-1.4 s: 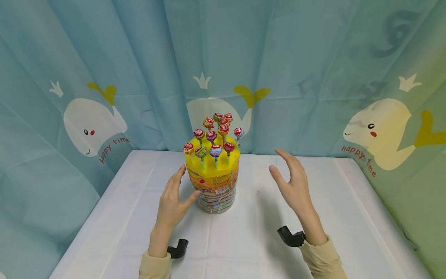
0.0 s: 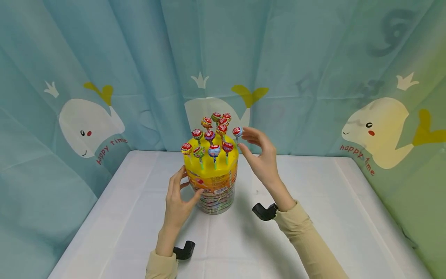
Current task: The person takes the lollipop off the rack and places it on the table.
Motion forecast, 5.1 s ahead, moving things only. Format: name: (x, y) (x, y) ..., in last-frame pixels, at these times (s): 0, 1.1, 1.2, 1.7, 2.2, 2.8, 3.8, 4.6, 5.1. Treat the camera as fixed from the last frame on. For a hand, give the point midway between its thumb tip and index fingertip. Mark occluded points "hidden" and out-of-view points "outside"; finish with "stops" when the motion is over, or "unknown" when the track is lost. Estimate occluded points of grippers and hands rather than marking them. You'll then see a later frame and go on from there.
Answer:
blue wrapped lollipop: (237, 134) (237, 133) (237, 132) (244, 128) (250, 137) (255, 154) (254, 172) (253, 176) (252, 178)
right hand: (241, 136) (237, 132) (238, 132) (244, 128) (251, 137) (256, 155) (256, 173) (255, 177) (258, 174)

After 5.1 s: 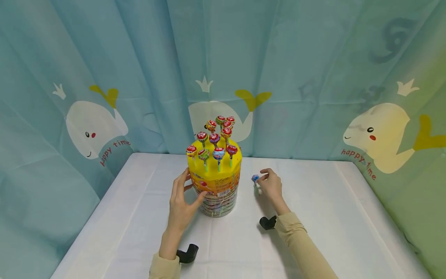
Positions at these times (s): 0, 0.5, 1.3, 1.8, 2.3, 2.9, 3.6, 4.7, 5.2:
dark red wrapped lollipop: (231, 151) (231, 151) (231, 151) (231, 151) (231, 151) (232, 151) (241, 146) (262, 159) (265, 166)
right hand: (260, 177) (257, 166) (248, 152) (236, 155) (232, 155) (232, 153) (241, 149) (262, 163) (266, 170)

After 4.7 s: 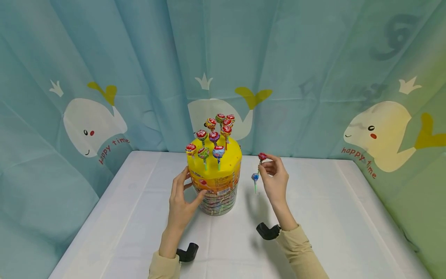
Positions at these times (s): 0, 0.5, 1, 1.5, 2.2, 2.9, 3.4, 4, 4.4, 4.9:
dark red wrapped lollipop: (262, 157) (265, 164) (265, 172) (264, 175) stops
right hand: (263, 161) (266, 168) (266, 176) (267, 179) (266, 180) (268, 181) (266, 171) (258, 157) (245, 155) (229, 157)

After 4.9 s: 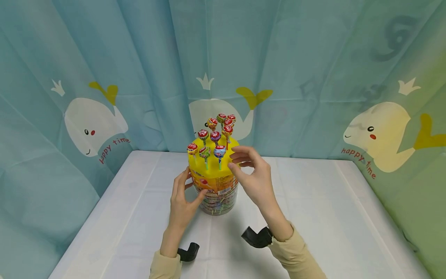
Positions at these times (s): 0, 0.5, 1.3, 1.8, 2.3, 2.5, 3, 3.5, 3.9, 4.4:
blue and pink wrapped lollipop: (220, 153) (219, 153) (221, 152) (223, 148) (238, 148) (243, 151) (254, 156) (264, 160) (268, 166) (271, 173)
right hand: (230, 157) (222, 157) (222, 156) (224, 152) (237, 152) (243, 154) (254, 159) (265, 164) (270, 170) (274, 177)

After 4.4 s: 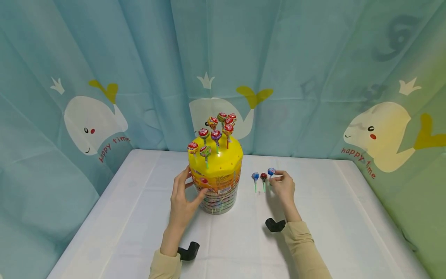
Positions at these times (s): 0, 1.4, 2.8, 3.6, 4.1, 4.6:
right hand: (274, 176) (275, 182) (271, 166) (258, 145) (240, 138) (230, 137)

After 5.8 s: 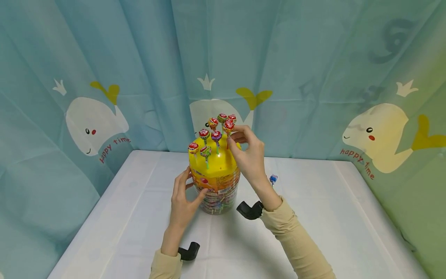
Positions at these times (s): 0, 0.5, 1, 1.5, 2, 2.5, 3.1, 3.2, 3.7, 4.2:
orange wrapped lollipop: (229, 126) (238, 127) (249, 138) (266, 152) (278, 161) (283, 167) (282, 175) (282, 177) stops
right hand: (229, 134) (238, 134) (248, 144) (266, 158) (278, 167) (285, 173) (284, 181) (284, 183) (284, 186) (284, 186)

